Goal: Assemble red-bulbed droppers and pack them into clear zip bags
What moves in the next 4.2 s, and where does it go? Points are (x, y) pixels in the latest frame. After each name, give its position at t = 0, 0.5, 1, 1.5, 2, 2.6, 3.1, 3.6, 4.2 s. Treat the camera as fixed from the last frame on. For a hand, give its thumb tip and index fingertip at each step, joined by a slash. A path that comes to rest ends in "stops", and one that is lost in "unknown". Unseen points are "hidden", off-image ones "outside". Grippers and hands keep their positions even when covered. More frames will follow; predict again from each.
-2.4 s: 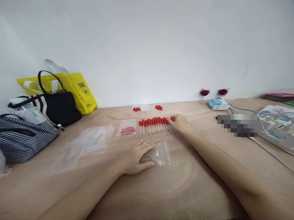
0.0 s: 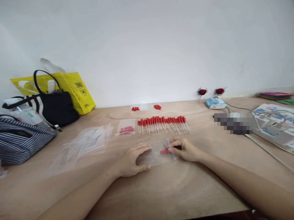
red-bulbed dropper: hidden hidden (169, 119) (178, 134) (162, 147) (161, 149) stops
right hand: (169, 148)/(169, 153) (162, 116)/(164, 117) (171, 109)/(170, 112) (184, 123)/(185, 126) (171, 145)/(171, 145) (164, 123)/(165, 120) (162, 123)/(165, 119) (162, 125)/(163, 120) (182, 129)/(185, 119)

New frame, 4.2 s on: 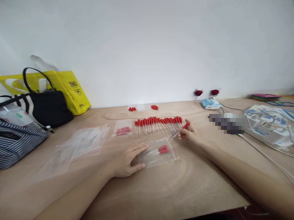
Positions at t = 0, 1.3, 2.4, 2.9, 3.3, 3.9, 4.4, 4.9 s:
red-bulbed dropper: (180, 131) (157, 147) stops
red-bulbed dropper: hidden (178, 124) (178, 131) (179, 132) (175, 134) (162, 143) (156, 145) (156, 145)
right hand: (179, 129)/(182, 119) (174, 123)/(174, 124) (182, 125)/(184, 122) (181, 128)/(183, 126) (176, 131)/(178, 131) (168, 139)/(170, 139) (165, 140)/(163, 143) (180, 118)/(183, 118)

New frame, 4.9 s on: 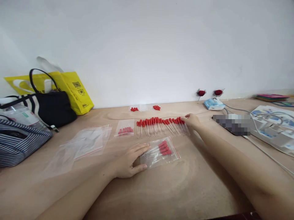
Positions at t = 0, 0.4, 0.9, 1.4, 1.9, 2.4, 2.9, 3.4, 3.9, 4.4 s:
clear zip bag: (160, 153) (160, 153) (160, 153) (160, 153) (160, 151) (159, 152) (158, 152) (159, 157) (163, 162) (157, 144)
red-bulbed dropper: (187, 125) (186, 126) (186, 135) (181, 138) (180, 140) (168, 151) (162, 155) hidden hidden hidden
left hand: (145, 167)/(151, 148) (145, 167)/(151, 148) (145, 167)/(151, 148) (146, 167)/(151, 148) (146, 166)/(151, 147) (147, 166)/(151, 147) (146, 166)/(151, 148) (141, 159)/(150, 147) (144, 155)/(147, 143) (149, 144)/(138, 135)
right hand: (182, 119)/(185, 118) (181, 119)/(182, 119) (186, 123)/(185, 124) (182, 129)/(183, 130) (185, 135)/(188, 135) (176, 147)/(178, 147) (173, 150)/(171, 151) (165, 149)/(169, 146) (167, 164)/(171, 159) (161, 144)/(163, 146)

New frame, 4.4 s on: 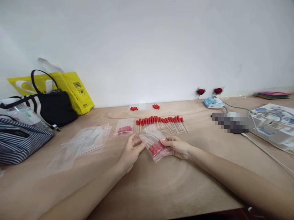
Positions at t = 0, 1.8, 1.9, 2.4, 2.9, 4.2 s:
clear zip bag: (155, 142) (124, 126) stops
clear zip bag: (61, 159) (67, 151) (84, 141) (148, 146) (146, 146) (150, 148)
left hand: (147, 142)/(137, 134) (86, 139)/(88, 132) (101, 142)/(106, 134) (152, 158)/(157, 144) (150, 153)/(154, 141) (145, 158)/(151, 144)
right hand: (159, 142)/(161, 144) (161, 155)/(155, 144) (161, 155)/(155, 145) (167, 151)/(158, 145) (168, 173)/(153, 150) (176, 116)/(178, 118)

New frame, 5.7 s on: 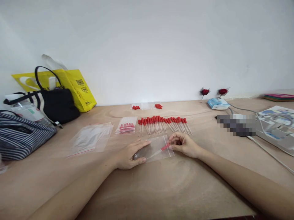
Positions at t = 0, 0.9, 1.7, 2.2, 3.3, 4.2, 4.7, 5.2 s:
red-bulbed dropper: hidden hidden (161, 120) (176, 134) (155, 147) (158, 146) stops
red-bulbed dropper: hidden hidden hidden hidden hidden (161, 122) (179, 129) (173, 134)
right hand: (169, 149)/(170, 142) (165, 121)/(164, 122) (164, 111)/(165, 113) (186, 125)/(186, 128) (168, 141)/(166, 140) (158, 116)/(159, 117) (186, 116)/(185, 118) (179, 128)/(181, 131)

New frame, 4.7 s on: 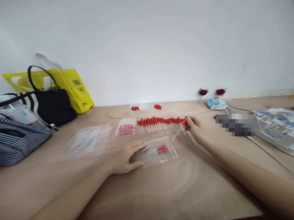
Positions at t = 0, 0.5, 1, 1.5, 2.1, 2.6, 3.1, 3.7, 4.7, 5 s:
red-bulbed dropper: (180, 130) (174, 135) (156, 146) (160, 146) stops
red-bulbed dropper: hidden hidden hidden (188, 126) (186, 131) (180, 134) (170, 141) (159, 143) stops
right hand: (186, 117)/(185, 119) (180, 128)/(182, 131) (166, 141)/(164, 143) (185, 124)/(186, 121) (185, 126)/(188, 120) (182, 131)/(184, 131) (174, 140)/(176, 137) (166, 139)/(169, 142) (184, 119)/(183, 120) (188, 123)/(186, 120)

